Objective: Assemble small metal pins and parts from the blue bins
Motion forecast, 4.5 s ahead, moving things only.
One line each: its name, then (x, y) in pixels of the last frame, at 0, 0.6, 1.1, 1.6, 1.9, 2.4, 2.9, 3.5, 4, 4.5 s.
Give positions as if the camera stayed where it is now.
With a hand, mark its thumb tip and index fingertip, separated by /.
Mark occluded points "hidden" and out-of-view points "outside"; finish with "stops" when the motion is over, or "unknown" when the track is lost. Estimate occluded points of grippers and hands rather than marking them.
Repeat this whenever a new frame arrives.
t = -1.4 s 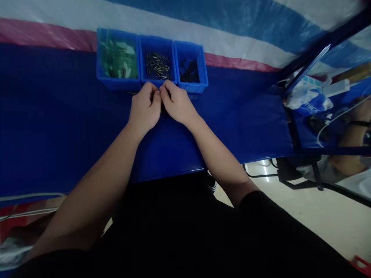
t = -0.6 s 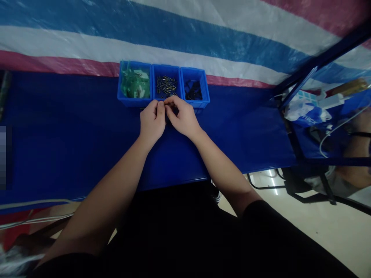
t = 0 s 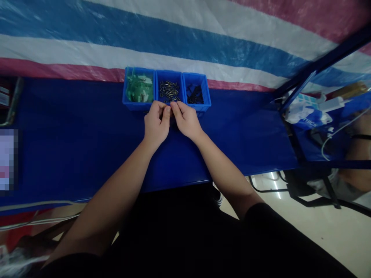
left hand: (169, 107)/(168, 112) (165, 106)/(165, 111) (170, 110)/(168, 107) (166, 107)/(167, 107) (166, 106)/(167, 114) (164, 106)/(166, 115) (166, 107)/(167, 113) (163, 106)/(166, 112) (171, 109)/(170, 115) (166, 106)/(165, 119)
right hand: (171, 103)/(174, 115) (170, 107)/(168, 108) (169, 105)/(170, 101) (169, 104)/(171, 110) (170, 103)/(173, 115) (167, 107)/(169, 111) (170, 103)/(173, 115) (167, 109)/(168, 108) (171, 103)/(176, 116) (168, 113)/(165, 111)

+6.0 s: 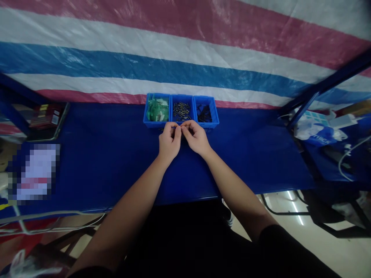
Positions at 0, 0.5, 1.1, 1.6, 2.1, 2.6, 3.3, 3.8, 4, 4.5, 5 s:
right hand: (182, 127)/(181, 128) (182, 128)/(180, 123) (182, 128)/(179, 129) (182, 128)/(179, 127) (183, 125)/(183, 119) (180, 127)/(181, 128) (183, 124)/(185, 135) (183, 125)/(184, 135) (182, 126)/(183, 133) (182, 127)/(181, 125) (181, 128)/(180, 125)

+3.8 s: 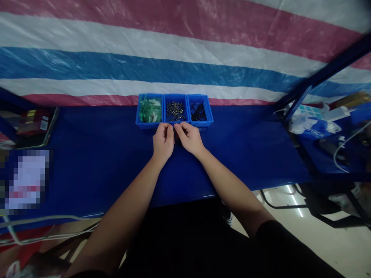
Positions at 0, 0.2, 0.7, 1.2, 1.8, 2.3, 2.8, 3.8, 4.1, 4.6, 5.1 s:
right hand: (176, 125)/(178, 135) (176, 125)/(177, 133) (176, 127)/(175, 125) stops

